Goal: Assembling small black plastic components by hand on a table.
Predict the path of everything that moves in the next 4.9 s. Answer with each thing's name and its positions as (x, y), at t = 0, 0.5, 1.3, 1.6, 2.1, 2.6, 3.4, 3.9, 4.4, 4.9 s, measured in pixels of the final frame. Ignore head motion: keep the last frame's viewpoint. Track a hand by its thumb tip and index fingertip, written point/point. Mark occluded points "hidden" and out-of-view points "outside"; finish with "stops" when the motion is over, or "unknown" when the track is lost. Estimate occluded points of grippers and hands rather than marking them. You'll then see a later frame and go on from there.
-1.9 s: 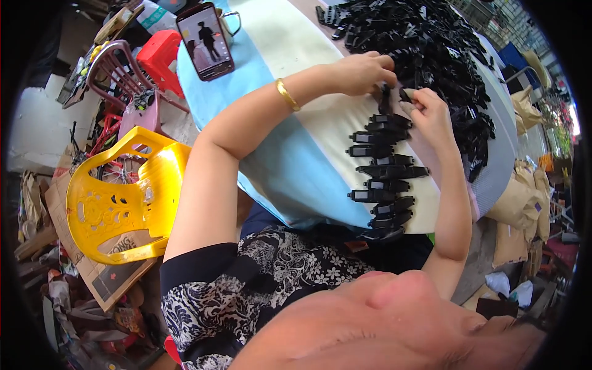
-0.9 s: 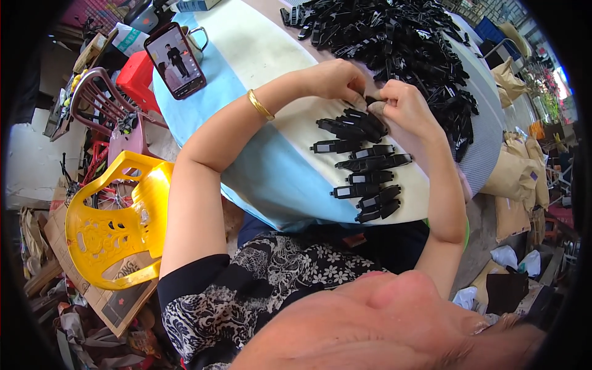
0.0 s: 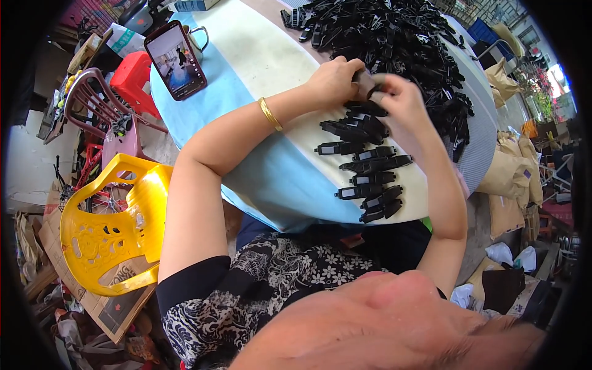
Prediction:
black plastic clip body: (357, 78) (365, 93) (367, 105) (365, 110) (365, 110) (365, 110) (365, 110) hidden hidden hidden
black plastic clip body: hidden hidden hidden (350, 56) (333, 59) (338, 75) (360, 90) (378, 124) stops
small black plastic lever: hidden hidden hidden hidden (340, 81) (343, 89) (365, 88) hidden hidden hidden
left hand: (354, 84)/(358, 69) (350, 93)/(357, 84) (353, 104)/(353, 95) (342, 60)/(343, 48) (330, 51)/(338, 50) (323, 68)/(348, 65) (343, 90)/(345, 81) (366, 97)/(361, 88) (359, 89)/(358, 75) (353, 83)/(353, 72)
right hand: (379, 92)/(374, 77) (377, 105)/(374, 92) (374, 109)/(376, 105) (367, 66)/(361, 57) (359, 86)/(354, 79) (349, 99)/(345, 88) (371, 93)/(364, 82) (412, 52)/(413, 41) (384, 44)/(387, 40) (389, 38)/(394, 24)

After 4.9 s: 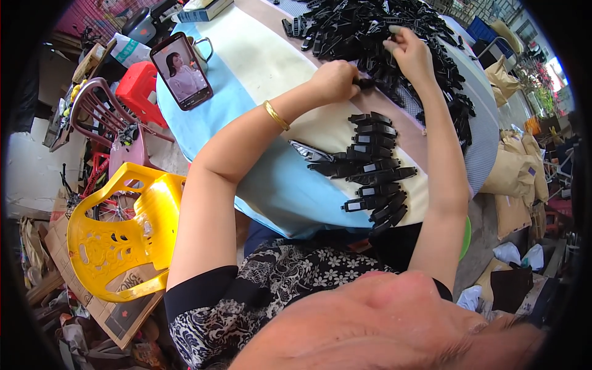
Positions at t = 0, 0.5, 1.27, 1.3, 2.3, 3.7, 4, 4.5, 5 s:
black plastic clip body: (364, 83) (349, 90) (367, 105) (368, 104) (375, 124) (375, 124) hidden hidden hidden
small black plastic lever: (392, 38) (374, 118) (376, 105) (377, 104) hidden hidden hidden hidden hidden
black plastic clip body: hidden hidden hidden hidden (362, 92) (373, 101) (366, 111) stops
left hand: (353, 89)/(352, 78) (339, 87)/(351, 81) (357, 108)/(358, 99) (356, 107)/(357, 99) (359, 100)/(355, 91) (359, 108)/(359, 97) (347, 72)/(345, 57) (335, 66)/(341, 50) (343, 82)/(348, 71)
right hand: (385, 42)/(390, 28) (379, 126)/(370, 114) (385, 110)/(376, 99) (385, 110)/(376, 98) (408, 84)/(405, 79) (375, 107)/(376, 96) (374, 66)/(375, 59) (336, 30)/(347, 23) (379, 74)/(378, 62)

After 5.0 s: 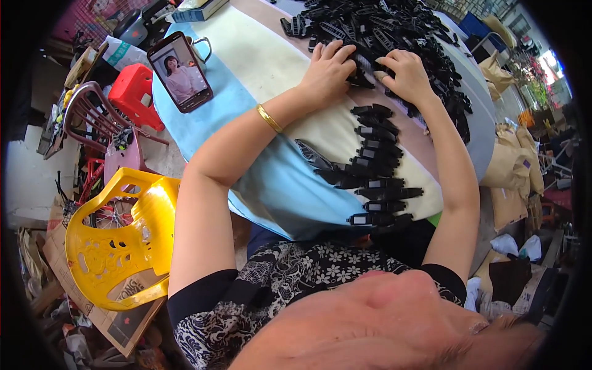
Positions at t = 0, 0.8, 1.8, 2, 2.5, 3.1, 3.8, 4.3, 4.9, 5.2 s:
black plastic clip body: (359, 80) (375, 117) (366, 117) (371, 118) (370, 120) (368, 133) (368, 133) (368, 133) (368, 133) hidden
black plastic clip body: hidden hidden hidden hidden hidden (377, 100) (354, 105) (362, 110) (365, 117) (363, 121)
left hand: (345, 82)/(351, 71) (357, 115)/(366, 105) (354, 114)/(365, 104) (353, 116)/(359, 108) (357, 124)/(360, 113) (364, 98)/(373, 93) (357, 92)/(360, 86) (350, 111)/(359, 102) (352, 120)/(353, 110) (329, 71)/(333, 59)
right hand: (381, 74)/(379, 62) (398, 117)/(391, 108) (390, 123)/(384, 111) (388, 127)/(384, 116) (382, 124)/(381, 116) (399, 102)/(393, 87) (385, 117)/(377, 103) (390, 117)/(387, 105) (375, 121)/(375, 114) (369, 73)/(367, 61)

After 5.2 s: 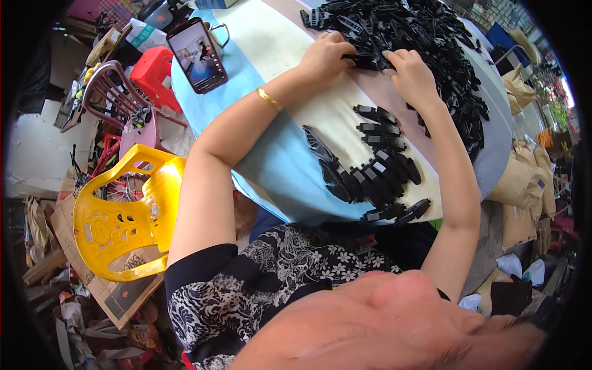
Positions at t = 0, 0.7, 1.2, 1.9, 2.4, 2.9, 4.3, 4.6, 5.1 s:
black plastic clip body: (361, 61) (372, 72) (379, 95) (377, 108) (377, 108) (377, 108) hidden hidden hidden
small black plastic lever: hidden (396, 83) (402, 99) hidden hidden hidden hidden hidden hidden
black plastic clip body: hidden hidden hidden (370, 69) (374, 81) (377, 91) (375, 103) hidden hidden
black plastic clip body: hidden hidden hidden hidden hidden hidden (360, 52) (362, 51) (377, 94)
small black plastic lever: hidden hidden hidden hidden hidden hidden (380, 80) (385, 95) (401, 104)
left hand: (348, 64)/(352, 52) (360, 74)/(368, 63) (361, 92)/(365, 85) (366, 84)/(365, 74) (358, 78)/(364, 72) (366, 93)/(366, 82) (345, 53)/(360, 43) (360, 55)/(355, 45) (359, 89)/(370, 80)
right hand: (387, 69)/(386, 57) (397, 92)/(395, 74) (403, 105)/(397, 92) (418, 67)/(416, 57) (432, 68)/(429, 66) (397, 96)/(390, 86) (384, 86)/(379, 73) (392, 105)/(382, 87) (408, 111)/(403, 102)

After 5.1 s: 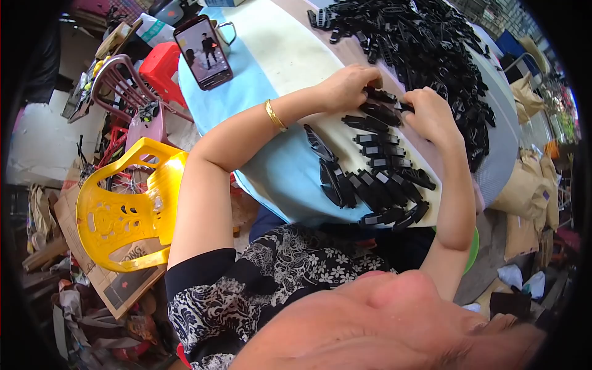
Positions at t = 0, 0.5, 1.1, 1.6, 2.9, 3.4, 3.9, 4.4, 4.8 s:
black plastic clip body: (380, 95) (386, 94) (391, 119) (384, 116) (384, 116) hidden hidden hidden hidden
small black plastic lever: (405, 106) (404, 94) hidden hidden hidden hidden hidden hidden hidden
black plastic clip body: hidden hidden hidden (375, 54) (381, 93) (378, 93) (376, 110) stops
small black plastic lever: hidden hidden hidden (392, 80) (390, 94) hidden hidden hidden hidden
black plastic clip body: hidden hidden hidden hidden hidden (348, 32) (358, 77) (371, 85) (372, 90)
left hand: (363, 90)/(373, 81) (368, 94)/(370, 86) (371, 108)/(378, 102) (373, 65)/(368, 51) (370, 97)/(369, 86) (349, 39)/(346, 29) (359, 86)/(362, 74) (368, 92)/(368, 69) (367, 94)/(375, 84)
right hand: (412, 113)/(407, 104) (408, 100)/(401, 90) (411, 79)/(411, 74) (400, 88)/(397, 80) (396, 98)/(389, 91) (385, 105)/(398, 104) (394, 97)/(393, 90) (392, 98)/(388, 88) (402, 110)/(394, 102)

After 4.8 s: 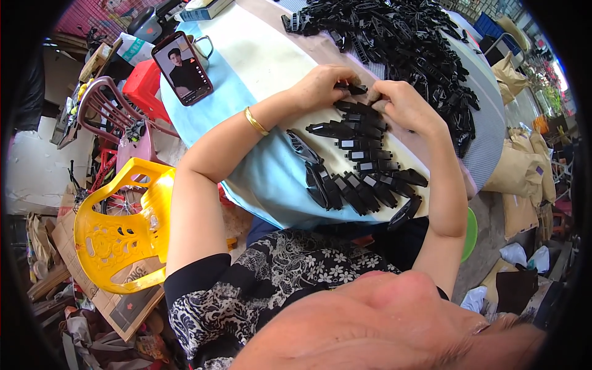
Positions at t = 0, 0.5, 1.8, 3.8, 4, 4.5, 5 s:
black plastic clip body: (351, 88) (351, 91) (366, 97) hidden hidden hidden hidden
small black plastic lever: (377, 98) (371, 87) (374, 96) hidden hidden hidden hidden
black plastic clip body: hidden hidden hidden (352, 100) (357, 92) (364, 96) (360, 114)
small black plastic lever: hidden hidden hidden hidden (393, 76) (377, 96) hidden
left hand: (345, 93)/(353, 82) (348, 98)/(351, 88) (352, 99)/(352, 90) (349, 95)/(357, 84) (346, 91)/(359, 83) (347, 97)/(346, 89) (355, 105)/(356, 99)
right hand: (382, 104)/(373, 97) (380, 91)/(371, 78) (385, 98)/(376, 92) (396, 91)/(396, 83) (393, 85)/(397, 78) (388, 100)/(386, 97) (407, 92)/(408, 85)

